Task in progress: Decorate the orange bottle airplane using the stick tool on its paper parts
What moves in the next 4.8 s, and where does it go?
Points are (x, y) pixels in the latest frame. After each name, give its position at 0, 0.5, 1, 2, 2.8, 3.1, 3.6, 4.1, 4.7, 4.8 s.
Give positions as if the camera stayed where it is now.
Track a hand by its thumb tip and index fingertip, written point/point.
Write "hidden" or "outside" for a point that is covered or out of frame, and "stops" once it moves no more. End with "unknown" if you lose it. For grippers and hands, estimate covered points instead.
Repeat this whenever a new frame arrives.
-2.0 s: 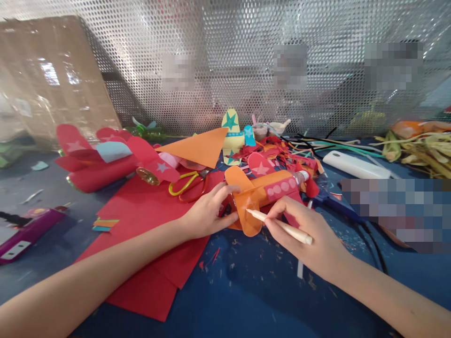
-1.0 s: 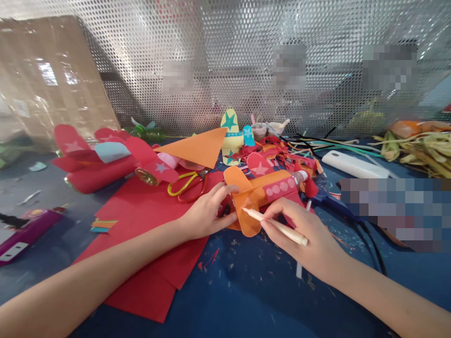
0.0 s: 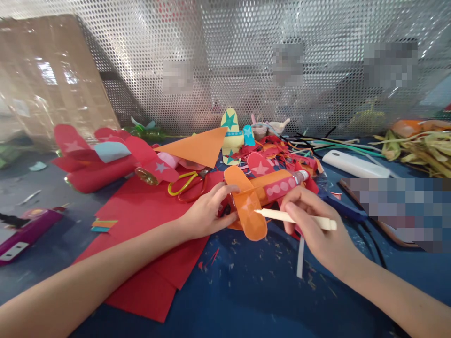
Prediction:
white marker pen: (295, 218) (292, 220) (283, 220) (281, 221) (282, 219) stops
right hand: (284, 205)/(287, 220) (279, 215)/(288, 222) (272, 217)/(281, 223) (272, 215)/(279, 224) (273, 214)/(280, 224) (272, 214)/(279, 222) (274, 212)/(282, 222) stops

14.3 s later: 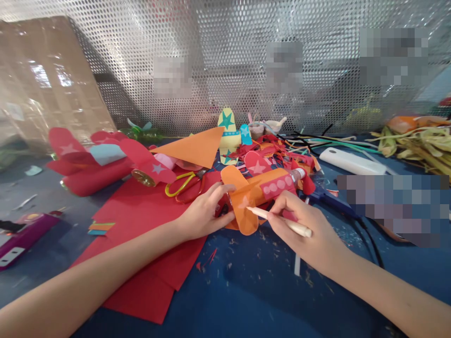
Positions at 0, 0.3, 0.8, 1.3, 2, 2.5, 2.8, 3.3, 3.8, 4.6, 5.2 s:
white marker pen: (279, 221) (279, 221) (280, 221) (281, 219) (281, 219) (281, 220) (280, 220) (281, 220) (278, 220) (291, 214) (281, 224)
right hand: (271, 214)/(278, 224) (271, 214)/(278, 224) (271, 214)/(279, 224) (272, 213)/(279, 223) (272, 213)/(279, 223) (273, 213)/(281, 224) (271, 214)/(280, 224) (272, 212)/(281, 223) (270, 215)/(276, 224) (280, 203)/(284, 213) (270, 222)/(281, 226)

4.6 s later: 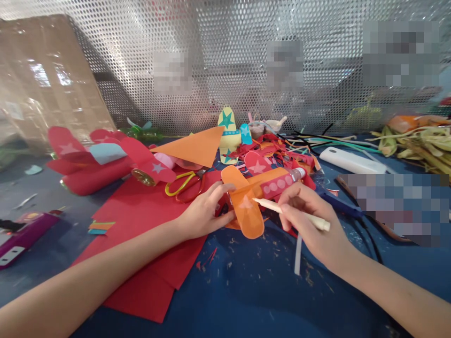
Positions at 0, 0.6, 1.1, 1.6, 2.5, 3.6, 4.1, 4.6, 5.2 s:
white marker pen: (292, 213) (282, 223) (277, 223) stops
right hand: (281, 203)/(284, 213) (270, 221)/(281, 225) (267, 218)/(275, 225) (267, 217)/(275, 225) (268, 216)/(276, 223) (267, 215)/(275, 223) (269, 214)/(278, 223) (269, 215)/(278, 223) (267, 216)/(276, 226)

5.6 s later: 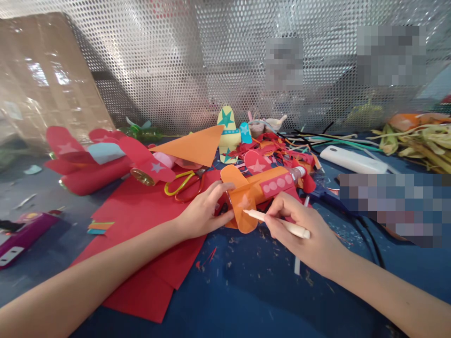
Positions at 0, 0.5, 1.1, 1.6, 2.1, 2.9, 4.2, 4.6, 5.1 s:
white marker pen: (277, 223) (277, 224) (278, 222) (279, 221) (277, 221) (277, 222) (281, 221) (295, 216) (287, 215)
right hand: (266, 218)/(274, 226) (266, 218)/(275, 228) (268, 216)/(277, 226) (268, 215)/(277, 223) (267, 214)/(276, 224) (267, 215)/(276, 224) (271, 212)/(281, 224) (277, 204)/(287, 216) (273, 208)/(278, 215)

